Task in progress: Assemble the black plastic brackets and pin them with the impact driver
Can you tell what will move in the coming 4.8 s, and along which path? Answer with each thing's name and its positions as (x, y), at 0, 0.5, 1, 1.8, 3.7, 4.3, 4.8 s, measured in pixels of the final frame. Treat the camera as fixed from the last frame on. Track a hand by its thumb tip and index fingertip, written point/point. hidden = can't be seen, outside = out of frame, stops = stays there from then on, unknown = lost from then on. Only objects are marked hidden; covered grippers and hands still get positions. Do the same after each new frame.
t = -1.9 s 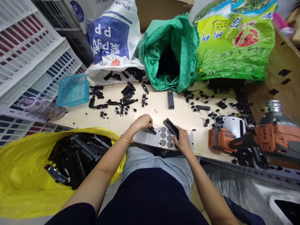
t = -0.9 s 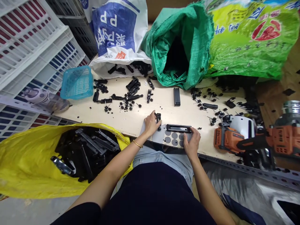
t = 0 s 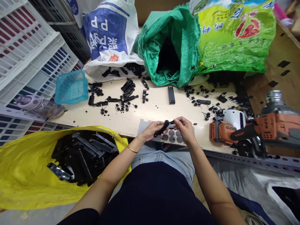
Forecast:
short black ball-end link: (162, 129) (145, 132) (161, 118) (144, 108) (140, 112) (158, 117) (157, 117)
left hand: (166, 125)/(167, 126) (149, 128)/(153, 131) (165, 121)/(162, 119) (145, 111)/(145, 110) (143, 113)/(141, 110) (159, 118)/(158, 114) (159, 118)/(158, 113)
right hand: (175, 119)/(175, 122) (185, 114)/(187, 119) (168, 114)/(171, 119) (178, 112)/(180, 117) unknown

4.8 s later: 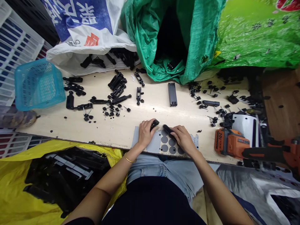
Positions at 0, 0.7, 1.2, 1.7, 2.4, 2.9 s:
short black ball-end link: (154, 124) (155, 125) (154, 126) (156, 130) (159, 127) (160, 127)
flat black slotted bracket bar: (169, 131) (177, 120) (172, 125) (168, 130) stops
left hand: (157, 126)/(156, 119) (157, 125)/(156, 121) (156, 126)/(155, 121) (159, 129)/(159, 126) (160, 128)/(161, 124) (161, 129)/(162, 125)
right hand: (171, 133)/(167, 128) (174, 121)/(179, 118) (170, 126)/(174, 128) (166, 133)/(170, 131) (167, 135)/(167, 123) (166, 135)/(167, 123)

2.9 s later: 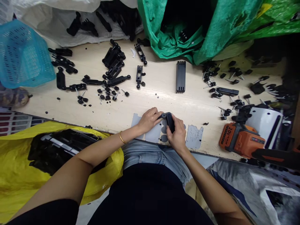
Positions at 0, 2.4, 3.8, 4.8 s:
short black ball-end link: (162, 116) (166, 119) (148, 131) (164, 159)
flat black slotted bracket bar: (170, 122) (176, 131) (161, 120) (167, 131)
long black forked bracket arm: hidden hidden (205, 134) (220, 129)
left hand: (162, 119)/(164, 115) (166, 117)/(173, 111) (160, 123)/(163, 117) (170, 135)/(170, 130)
right hand: (168, 125)/(170, 113) (261, 40)/(268, 35) (198, 131)/(201, 138) (189, 122)/(190, 123)

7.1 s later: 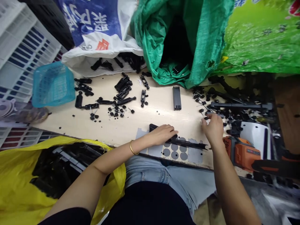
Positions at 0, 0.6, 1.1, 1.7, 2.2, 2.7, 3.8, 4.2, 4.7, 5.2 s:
short black ball-end link: (156, 154) (150, 136) (150, 136) (150, 135) (150, 135) (151, 138) (152, 139) (152, 139) (142, 126) hidden
flat black slotted bracket bar: (157, 129) (163, 132) (162, 132) (162, 131) (162, 131) (162, 132) (153, 128) (164, 132) (170, 143) (162, 168)
long black forked bracket arm: (188, 144) (188, 144) (185, 141) (186, 143) (187, 142) (187, 141) (170, 139) (181, 140) (178, 150) (177, 174)
black-headed thumb screw: (132, 111) (135, 112) (147, 119) (147, 122) hidden hidden hidden hidden hidden hidden
black-headed thumb screw: (206, 118) (181, 137) hidden hidden hidden hidden hidden hidden hidden hidden
left hand: (167, 135)/(176, 133) (136, 115)/(138, 112) (149, 122)/(147, 117) (147, 124)/(148, 122) (145, 127)/(146, 126) (150, 131)/(150, 120) (153, 135)/(148, 122) (148, 137)/(162, 126) (161, 139)/(172, 132) (166, 188)/(167, 161)
right hand: (203, 119)/(205, 118) (183, 137)/(181, 135) (177, 136)/(173, 136) (174, 145)/(175, 133) (175, 143)/(174, 132) (179, 142)/(174, 131) (157, 130)/(149, 121) (177, 143)/(179, 137) (177, 152)/(178, 148) (167, 184)/(177, 185)

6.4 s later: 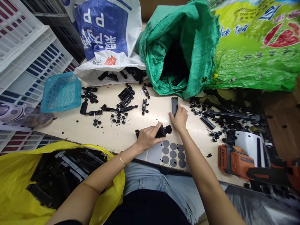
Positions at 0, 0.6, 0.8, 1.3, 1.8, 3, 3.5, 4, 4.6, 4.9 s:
short black ball-end link: (139, 133) (161, 107) stops
flat black slotted bracket bar: (157, 133) (166, 112) (169, 114) stops
long black forked bracket arm: (164, 130) (175, 112) stops
flat black slotted bracket bar: (175, 106) (178, 147) (177, 145) (169, 142) (169, 144) (168, 145) (167, 150) (162, 142) (165, 141) (166, 147)
short black ball-end link: (144, 106) (144, 106) (144, 102) (162, 138) (163, 140) (164, 139) (158, 139) (150, 137) (157, 163) (163, 177)
long black forked bracket arm: (232, 116) (232, 116) (232, 116) (232, 116) (232, 116) (232, 116) (232, 116) (199, 135) (188, 136) (187, 134)
left hand: (164, 136)/(161, 123) (175, 113)/(178, 107) (148, 103)/(145, 95) (161, 140)/(164, 133) (163, 141)/(163, 136) (166, 138)/(168, 135) (158, 137)/(161, 133) (151, 138)/(153, 131) (165, 145)/(164, 142) (169, 151)/(170, 146)
right hand: (173, 110)/(180, 106) (183, 155)/(182, 147) (182, 150)/(181, 146) (169, 146)/(171, 137) (168, 146)/(168, 135) (169, 148)/(168, 134) (205, 122)/(205, 117) (201, 137)/(192, 135) (181, 140)/(180, 143) (181, 141)/(179, 141)

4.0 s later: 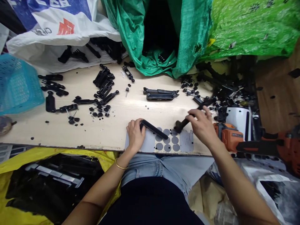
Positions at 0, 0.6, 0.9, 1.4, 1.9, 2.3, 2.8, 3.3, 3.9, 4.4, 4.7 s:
flat black slotted bracket bar: (155, 129) (158, 128) (159, 134) (160, 134) (160, 136) (162, 142) (164, 140) (156, 124) stops
short black ball-end link: (141, 126) (152, 152) (159, 165) (158, 164) (162, 166) (161, 173) (156, 166) (143, 136) (142, 132) stops
long black forked bracket arm: (192, 116) (183, 121) (182, 120) (182, 123) (184, 119) (180, 123) (185, 127) (179, 131) (179, 131) (179, 131) (172, 131)
black-headed thumb screw: (127, 91) (127, 91) (127, 91) (127, 91) (127, 91) (127, 91) (127, 91) (127, 91) (127, 89) (136, 114) (141, 121)
black-headed thumb screw: hidden hidden hidden hidden hidden hidden hidden (214, 101) (197, 109) (175, 125) (169, 124)
left hand: (143, 126)/(143, 119) (158, 133)/(157, 129) (162, 138)/(163, 133) (163, 139)/(164, 134) (163, 139)/(163, 134) (159, 147)/(161, 140) (159, 144)/(161, 140) (157, 127)/(164, 122) (129, 93)/(130, 89) (139, 116)/(137, 111) (141, 121)/(143, 118)
right hand: (195, 119)/(186, 118) (175, 126)/(173, 128) (174, 127)/(172, 128) (177, 128)/(175, 129) (174, 121)/(173, 131) (170, 125)/(170, 135) (176, 126)/(172, 135) (210, 104)/(208, 102) (196, 111)/(196, 112) (180, 126)/(177, 127) (172, 124)/(171, 124)

